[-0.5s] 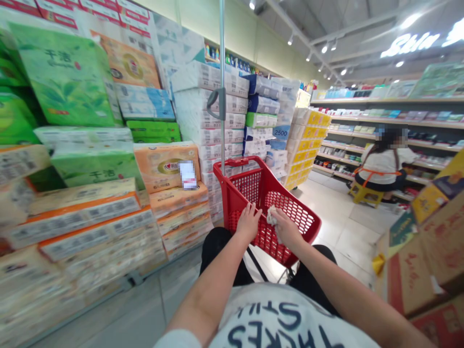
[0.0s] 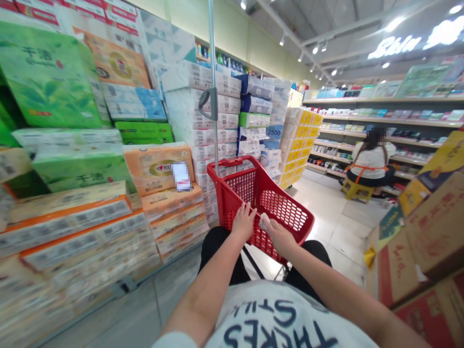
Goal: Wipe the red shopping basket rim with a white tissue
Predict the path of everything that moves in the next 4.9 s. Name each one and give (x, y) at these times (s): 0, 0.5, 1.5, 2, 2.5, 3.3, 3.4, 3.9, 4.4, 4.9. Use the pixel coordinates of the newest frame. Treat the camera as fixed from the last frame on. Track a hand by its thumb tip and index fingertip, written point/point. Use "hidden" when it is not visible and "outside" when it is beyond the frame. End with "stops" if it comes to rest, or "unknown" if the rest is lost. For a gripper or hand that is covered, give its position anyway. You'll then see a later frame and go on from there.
crumpled white tissue: (265, 221) (259, 232) (260, 234) (260, 234) (262, 240) (259, 228) (259, 231) (260, 225) (262, 222) (265, 218)
right hand: (271, 233)/(262, 217) (265, 243)/(255, 234) (266, 241)/(258, 238) (264, 244)/(258, 242) (265, 243)/(263, 242) (265, 238)/(258, 233) (265, 238)/(258, 233) (264, 234)/(257, 230) (270, 229)/(260, 223) (275, 224)/(264, 215)

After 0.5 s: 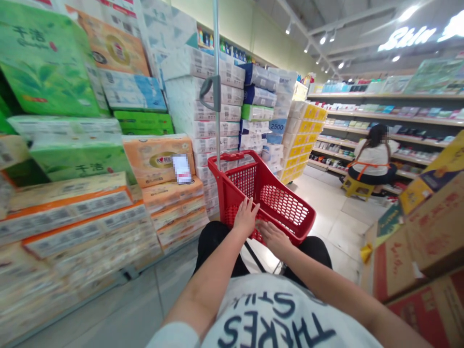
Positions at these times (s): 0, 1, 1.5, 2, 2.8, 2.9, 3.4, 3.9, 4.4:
crumpled white tissue: (260, 226) (261, 228) (260, 228) (262, 234) (260, 222) (260, 225) (261, 219) (263, 216) (266, 212)
right hand: (265, 237)/(256, 228) (266, 236)/(258, 232) (264, 238)/(258, 235) (265, 237)/(262, 236) (265, 232)/(258, 228) (265, 232)/(258, 228) (264, 229)/(258, 224) (271, 224)/(261, 217) (276, 219)/(264, 209)

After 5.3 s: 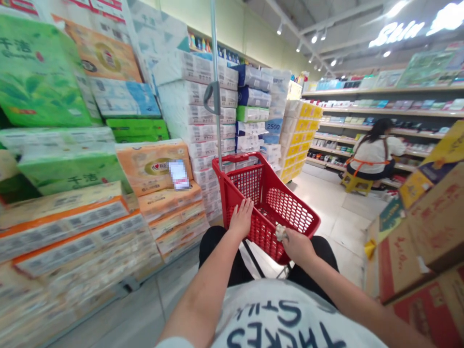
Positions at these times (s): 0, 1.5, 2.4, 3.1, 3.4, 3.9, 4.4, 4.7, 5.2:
red shopping basket cart: (263, 201) (274, 202) (274, 201) (273, 203) (272, 200) (275, 207) (278, 208) (282, 215) (285, 210)
crumpled white tissue: (281, 233) hidden (263, 233) (269, 233) hidden hidden hidden hidden hidden
left hand: (245, 219)/(252, 202) (250, 218)/(258, 205) (249, 217)/(257, 203) (267, 233)/(271, 222) (271, 231)/(276, 225) (272, 247)/(275, 239) (277, 252)/(277, 244) (282, 264)/(283, 256) (273, 248)/(273, 241)

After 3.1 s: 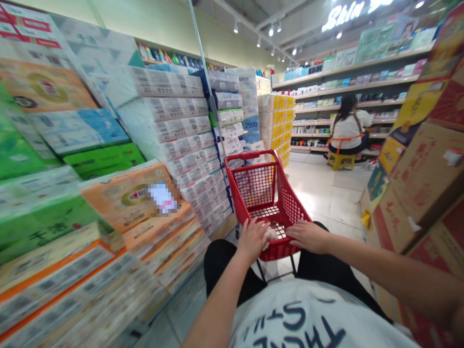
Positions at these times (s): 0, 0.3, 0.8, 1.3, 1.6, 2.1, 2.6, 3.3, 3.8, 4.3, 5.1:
red shopping basket cart: (267, 203) (266, 200) (270, 206) (273, 207) (278, 212) (280, 207) (279, 197) (273, 199) (274, 198) stops
crumpled white tissue: (270, 235) hidden hidden hidden hidden hidden (262, 222) (259, 225) (259, 222) hidden hidden
left hand: (268, 235)/(270, 223) (271, 232)/(275, 224) (276, 249)/(277, 239) (282, 252)/(280, 244) (290, 263)/(288, 254) (277, 249)/(275, 242) (256, 229)/(261, 222) (255, 230)/(257, 224) (255, 230)/(260, 220) (261, 229)/(263, 225) (265, 224)/(264, 227)
right hand: (289, 242)/(283, 236) (290, 231)/(293, 231) (293, 242)/(297, 243) (298, 242)/(302, 244) (306, 252)/(310, 254) (295, 245)/(299, 247) (276, 234)/(283, 235) (271, 237)/(278, 237) (270, 235)/(278, 235) (273, 234)/(280, 234) unknown

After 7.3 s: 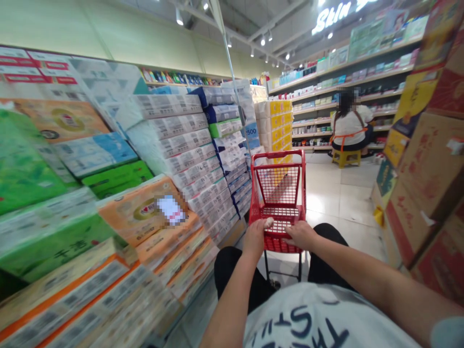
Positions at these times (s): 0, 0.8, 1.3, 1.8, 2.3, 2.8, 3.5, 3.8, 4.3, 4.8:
crumpled white tissue: (268, 222) (274, 222) (274, 218) (271, 221) (269, 224) (270, 222) (275, 219) (273, 223) (281, 235) (283, 232)
left hand: (264, 232)/(268, 222) (268, 230)/(275, 220) (269, 228)/(274, 218) (269, 228)/(273, 220) (264, 232)/(263, 215) (267, 218)/(262, 217) (263, 230)/(265, 221) (261, 236)/(268, 221) stops
right hand: (284, 238)/(289, 233) (288, 234)/(278, 221) (288, 236)/(276, 218) (288, 238)/(275, 218) (287, 236)/(275, 218) (280, 231)/(270, 210) (283, 228)/(274, 218) (284, 236)/(270, 227) (282, 240)/(274, 240) (286, 241)/(278, 239)

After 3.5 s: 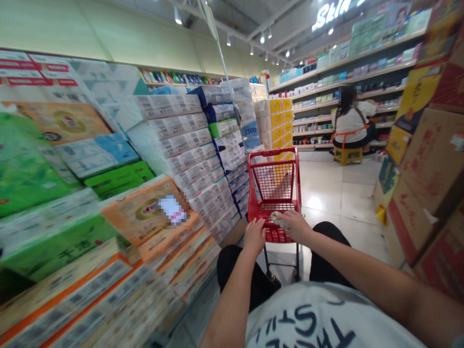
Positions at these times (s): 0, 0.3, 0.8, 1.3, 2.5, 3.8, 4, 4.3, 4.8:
crumpled white tissue: (276, 218) (274, 222) (282, 234) (284, 231) (276, 236) hidden hidden hidden hidden
left hand: (264, 229)/(266, 220) (262, 235)/(268, 220) (263, 235)/(269, 221) (263, 234)/(269, 220) (253, 238)/(259, 221) (253, 240)/(258, 222) stops
right hand: (284, 227)/(275, 217) (285, 235)/(271, 226) (283, 239)/(275, 239) (287, 240)/(279, 238) (275, 242)/(270, 241) (265, 241)/(265, 243) (267, 242)/(267, 243) stops

